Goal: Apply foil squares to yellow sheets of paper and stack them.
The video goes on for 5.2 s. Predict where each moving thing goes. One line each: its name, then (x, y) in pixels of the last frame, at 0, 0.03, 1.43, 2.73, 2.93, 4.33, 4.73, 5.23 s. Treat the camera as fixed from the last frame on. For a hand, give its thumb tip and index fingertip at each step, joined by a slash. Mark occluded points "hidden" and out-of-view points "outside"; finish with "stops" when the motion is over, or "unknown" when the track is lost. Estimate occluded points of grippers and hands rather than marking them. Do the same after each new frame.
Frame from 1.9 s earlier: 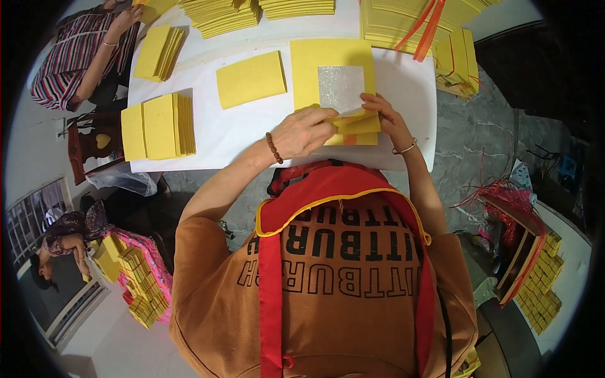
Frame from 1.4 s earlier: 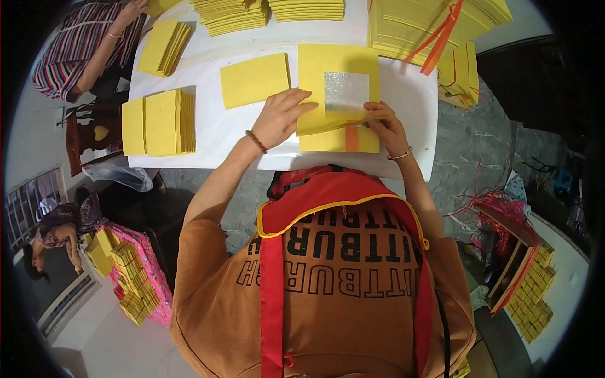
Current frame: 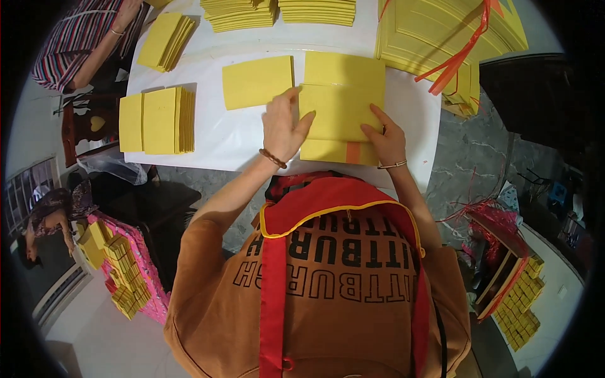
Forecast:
yellow paper with silver foil square: (340, 112) (341, 113) (259, 74) (254, 80) stops
yellow paper with silver foil square: hidden hidden (343, 105) (341, 108) (341, 107) (343, 145) (345, 107) (345, 105)
left hand: (312, 115)/(305, 94) (314, 111)/(305, 85) (258, 95)/(265, 73) (329, 156)/(335, 142) (330, 149)/(329, 142) (303, 147)/(313, 136) (311, 111)/(306, 112) (312, 106)/(301, 113)
right hand: (363, 127)/(371, 106) (363, 127)/(371, 106) (379, 143)/(382, 128) (370, 141)/(367, 135) (384, 132)/(369, 134) (366, 159)/(362, 148) (367, 122)/(381, 102) (368, 117)/(380, 102)

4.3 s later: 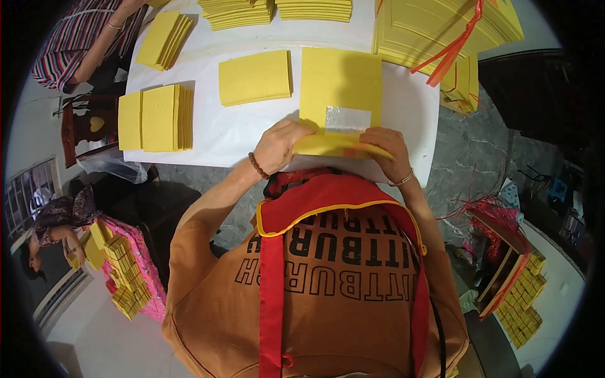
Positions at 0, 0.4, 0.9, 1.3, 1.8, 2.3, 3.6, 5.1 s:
yellow paper with silver foil square: (342, 139) (344, 102) (343, 100) (341, 99) (340, 103) (340, 103) (258, 75) (253, 72)
left hand: (301, 141)/(312, 131) (310, 106)/(305, 108) (310, 101)/(300, 109) (309, 95)/(300, 89) (353, 125)/(356, 96) (341, 127)/(352, 104) (272, 106)/(269, 75) (324, 156)/(345, 143)
right hand: (365, 154)/(360, 142) (366, 116)/(379, 97) (367, 111)/(378, 97) (365, 110)/(376, 96) (363, 127)/(379, 106) (349, 150)/(356, 123) (377, 134)/(375, 124) (369, 138)/(367, 121)

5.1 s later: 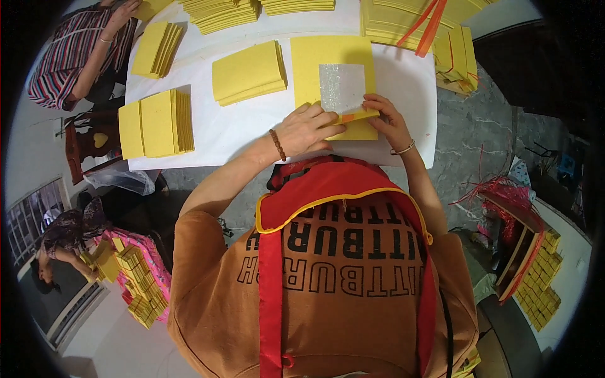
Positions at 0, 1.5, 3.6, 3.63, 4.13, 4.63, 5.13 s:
left hand: (325, 144)/(344, 128) (326, 132)/(340, 119) (308, 110)/(299, 85) (308, 110)/(298, 84) (307, 104)/(292, 78) (345, 115)/(346, 87) (339, 123)/(347, 95)
right hand: (369, 122)/(365, 105) (370, 113)/(365, 103) (363, 112)/(365, 94) (363, 112)/(366, 93) (362, 105)/(369, 88) (361, 109)/(367, 91) (349, 144)/(351, 114)

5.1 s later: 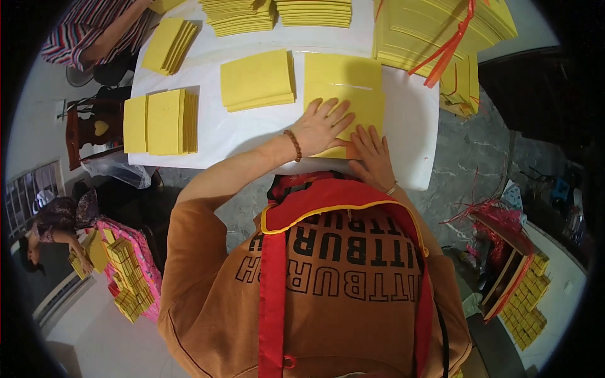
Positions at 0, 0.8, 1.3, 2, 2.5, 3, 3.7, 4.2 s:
yellow paper with silver foil square: (344, 113) (258, 78) (257, 76) stops
yellow paper with silver foil square: hidden (342, 105) (342, 105) (340, 106) (340, 106) (339, 105) (344, 125) (347, 108)
left hand: (343, 141)/(354, 114) (258, 97)/(271, 76) (261, 106)/(268, 74) (334, 153)/(337, 142) (334, 136)/(332, 135) (332, 132)/(331, 133) (300, 140)/(323, 132) (317, 104)/(308, 110)
right hand: (350, 162)/(355, 133) (394, 130)/(385, 120) (379, 135)/(377, 125) (381, 130)/(375, 122) (385, 127)/(374, 121) (384, 130)/(375, 123) (370, 147)/(372, 134) (368, 122)/(373, 109)

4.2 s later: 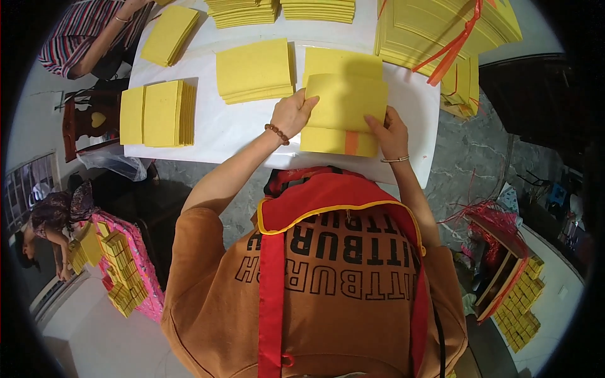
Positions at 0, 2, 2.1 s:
yellow paper with silver foil square: (346, 103) (265, 57) (257, 60)
left hand: (316, 99)/(307, 104) (270, 82)/(283, 60) (254, 77)/(267, 57)
right hand: (367, 118)/(372, 105) (405, 125)/(397, 110) (401, 125)/(393, 111)

